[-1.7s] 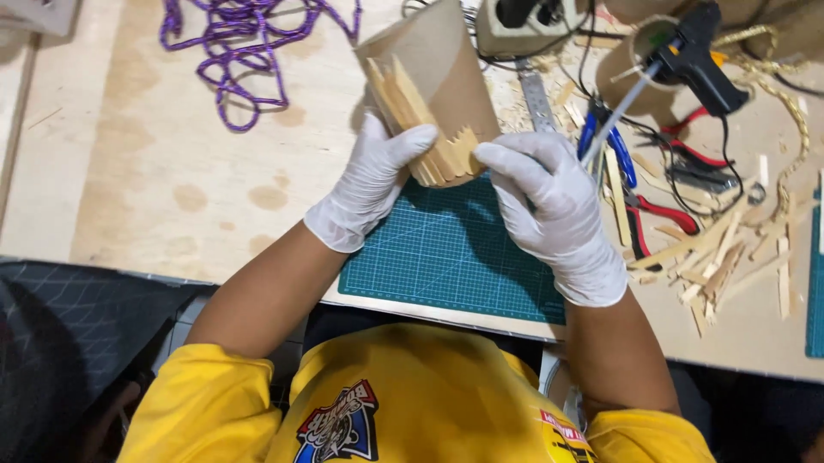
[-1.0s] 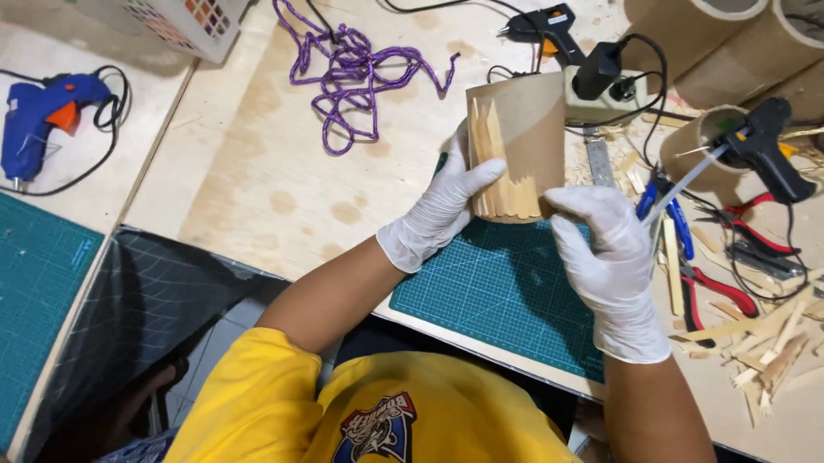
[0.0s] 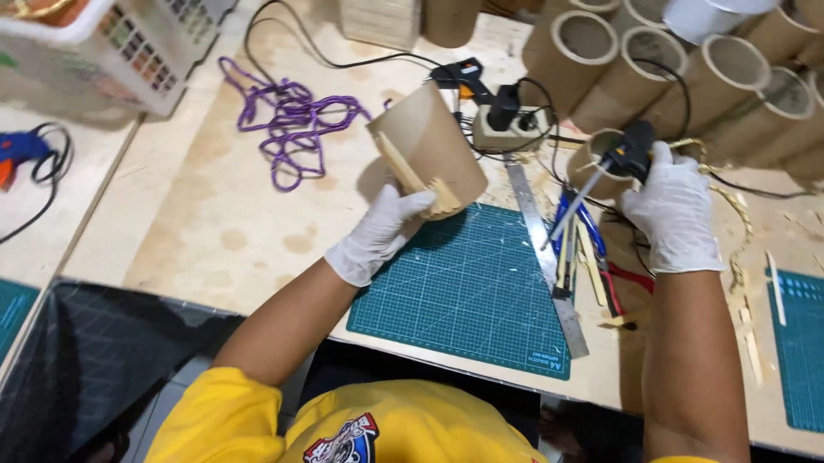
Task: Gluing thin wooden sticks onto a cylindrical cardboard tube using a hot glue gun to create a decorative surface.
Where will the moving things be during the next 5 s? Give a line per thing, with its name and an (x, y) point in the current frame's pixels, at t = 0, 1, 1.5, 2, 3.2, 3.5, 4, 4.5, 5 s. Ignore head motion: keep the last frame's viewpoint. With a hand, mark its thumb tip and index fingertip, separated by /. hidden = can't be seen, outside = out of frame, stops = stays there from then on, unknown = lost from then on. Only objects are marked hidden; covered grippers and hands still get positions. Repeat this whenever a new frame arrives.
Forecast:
cardboard tube decorated with sticks: (427, 149) (431, 158) (440, 166) stops
black hot glue gun: (633, 152) (538, 250) (527, 252) (523, 250) (522, 252) stops
left hand: (439, 196)/(432, 161) (447, 198)/(426, 156) (457, 212)/(431, 167) stops
right hand: (631, 189)/(654, 150) (520, 276)/(521, 263) (507, 295)/(506, 257) (491, 283)/(500, 252) (538, 268)/(507, 263) (534, 271)/(500, 262) (526, 267)/(490, 258) (531, 258)/(493, 258) (535, 262)/(500, 260)

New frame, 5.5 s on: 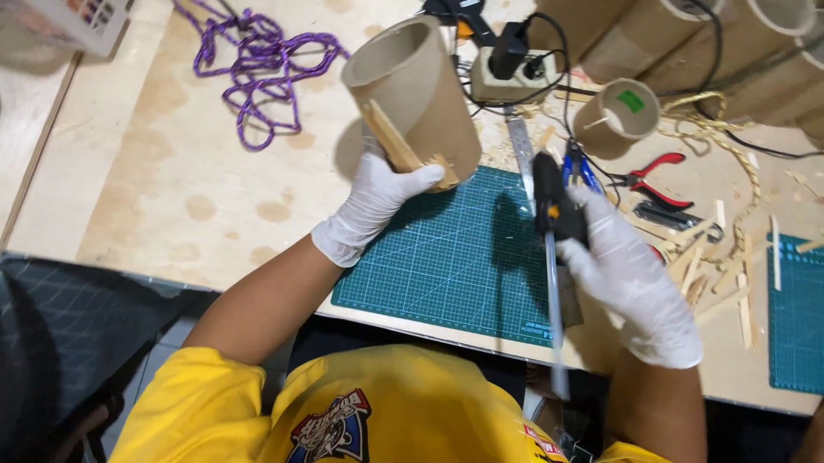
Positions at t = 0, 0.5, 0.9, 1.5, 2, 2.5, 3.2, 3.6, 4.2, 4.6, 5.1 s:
cardboard tube decorated with sticks: (412, 105) (405, 97) (414, 100) (416, 98) (415, 99) (417, 102) (431, 122) (438, 125) (442, 128) stops
black hot glue gun: (555, 199) (646, 109) (649, 117) stops
short jagged wooden stick: hidden hidden hidden hidden hidden (706, 313) (489, 165) (474, 174) stops
left hand: (442, 169)/(427, 136) (431, 156)/(410, 111) (436, 155)/(409, 99) (436, 158)/(411, 97) (436, 160)/(413, 103) (438, 162)/(416, 105) (459, 181)/(427, 124) (462, 185)/(428, 126) (466, 188)/(430, 131) stops
right hand: (566, 244)/(558, 193) (642, 139)/(669, 103) (726, 245)/(723, 247) (729, 327)/(727, 321) (675, 335)/(698, 312) (722, 328)/(718, 317) (505, 176)/(511, 159) (490, 190)/(494, 177) (487, 195)/(494, 181) (483, 196)/(490, 183) (488, 190)/(488, 174)

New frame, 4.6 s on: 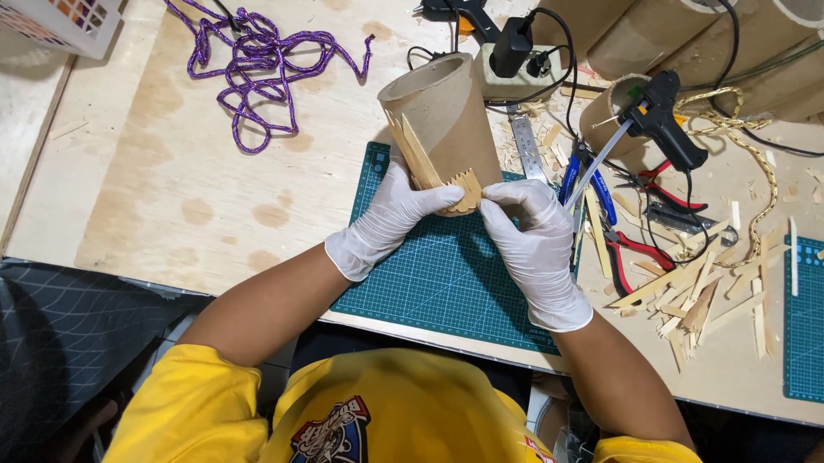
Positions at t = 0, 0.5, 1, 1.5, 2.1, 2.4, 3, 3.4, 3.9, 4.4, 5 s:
cardboard tube decorated with sticks: (442, 132) (444, 136) (447, 138) (448, 138) (465, 145) (466, 146) (468, 149) (471, 147) (468, 145) stops
short jagged wooden stick: (472, 185) (475, 186) (475, 189) (474, 188) (476, 196) (476, 200) (474, 206) (476, 203) (473, 203) (475, 201) hidden
left hand: (467, 194)/(428, 133) (468, 194)/(431, 134) (470, 204)/(432, 140) (468, 200)/(429, 141) (478, 208)/(424, 116) (476, 220)/(424, 122) (476, 225)/(429, 124) (472, 222)/(427, 122) (476, 217)/(423, 122) (476, 230)/(428, 118) (455, 213)/(462, 132)
right hand: (483, 203)/(491, 190) (489, 198)/(488, 182) (484, 198)/(483, 184) (483, 196)/(482, 180) (485, 214)/(493, 181) (485, 216)/(492, 185) (482, 218)/(482, 189) (485, 216)/(488, 182) (480, 216)/(486, 182) (485, 217)/(490, 176) (654, 154)/(692, 110)

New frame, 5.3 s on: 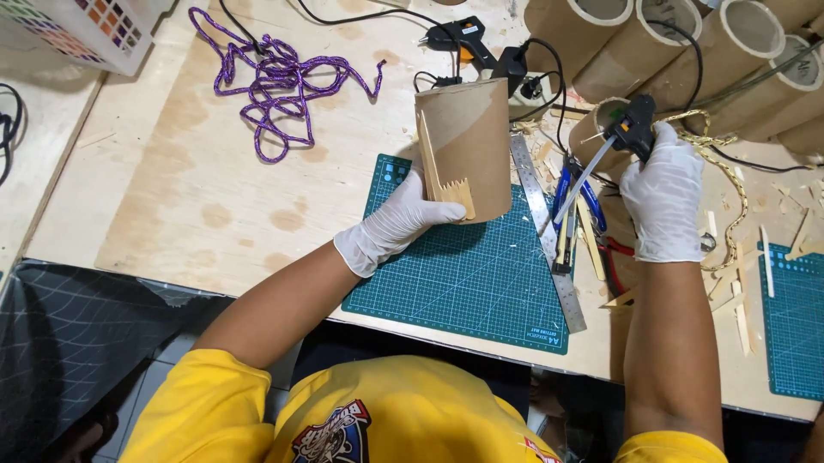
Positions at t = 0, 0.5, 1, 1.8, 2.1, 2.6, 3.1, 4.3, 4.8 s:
black hot glue gun: (636, 126) (635, 166) (539, 220) (535, 225) (540, 224) (540, 226) (540, 223) (541, 221) (537, 215)
left hand: (465, 208)/(458, 140) (458, 201)/(460, 145) (465, 206)/(434, 141) stops
right hand: (643, 163)/(655, 125) (590, 210)/(610, 158) (526, 249)/(523, 230) (520, 246)/(527, 213) (517, 256)/(523, 216) (529, 246)/(532, 207) (519, 249)/(520, 208) (510, 238)/(529, 207) (518, 234)/(524, 223)

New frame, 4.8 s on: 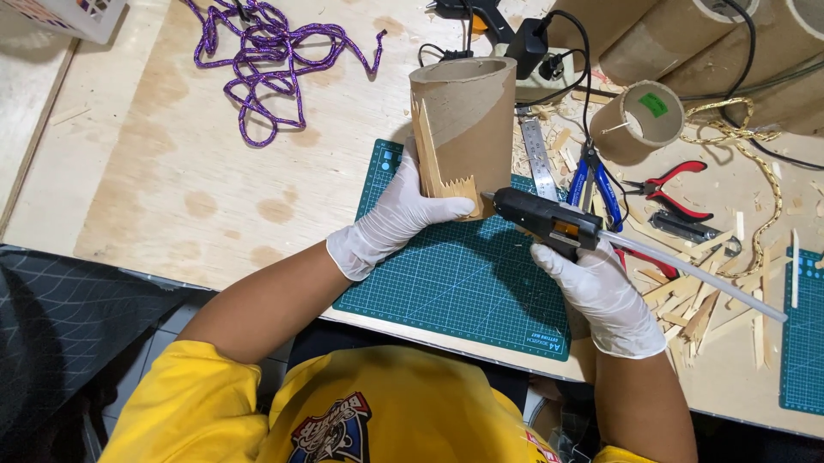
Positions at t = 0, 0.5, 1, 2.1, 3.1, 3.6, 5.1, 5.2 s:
black hot glue gun: (547, 220) (551, 218) (550, 219) (548, 220) (551, 220) (551, 220) (678, 117) (674, 111)
right hand: (525, 240)/(532, 227) (525, 240)/(533, 224) (522, 244)/(528, 227) (526, 249)/(533, 225) (525, 246)/(532, 224) (523, 246)/(531, 225) (666, 148)/(677, 128) (672, 142)/(682, 120)

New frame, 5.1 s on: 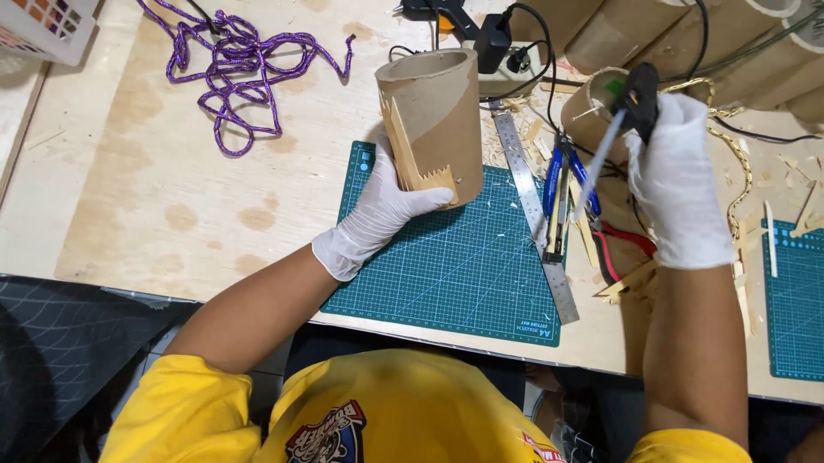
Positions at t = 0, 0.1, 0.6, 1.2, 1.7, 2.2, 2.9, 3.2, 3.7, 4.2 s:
cardboard tube decorated with sticks: (431, 129) (428, 126) (428, 122) (428, 132) (444, 146) (445, 146) (452, 151) stops
long thin wooden stick: hidden hidden hidden (612, 284) (542, 204) (508, 144) (478, 170) (473, 171) stops
left hand: (449, 193)/(411, 120) (445, 189)/(410, 117) (447, 187)/(413, 117) (447, 195)/(413, 126) (453, 211)/(416, 128) (448, 206)/(421, 136) (454, 212)/(426, 129) (455, 213)/(426, 132) stops
right hand: (632, 130)/(640, 110) (638, 125)/(645, 103) (680, 167)/(667, 170) (637, 278)/(629, 271) (539, 231)/(557, 148) (499, 172)/(547, 62) (489, 174)/(480, 101) (484, 176)/(473, 101) stops

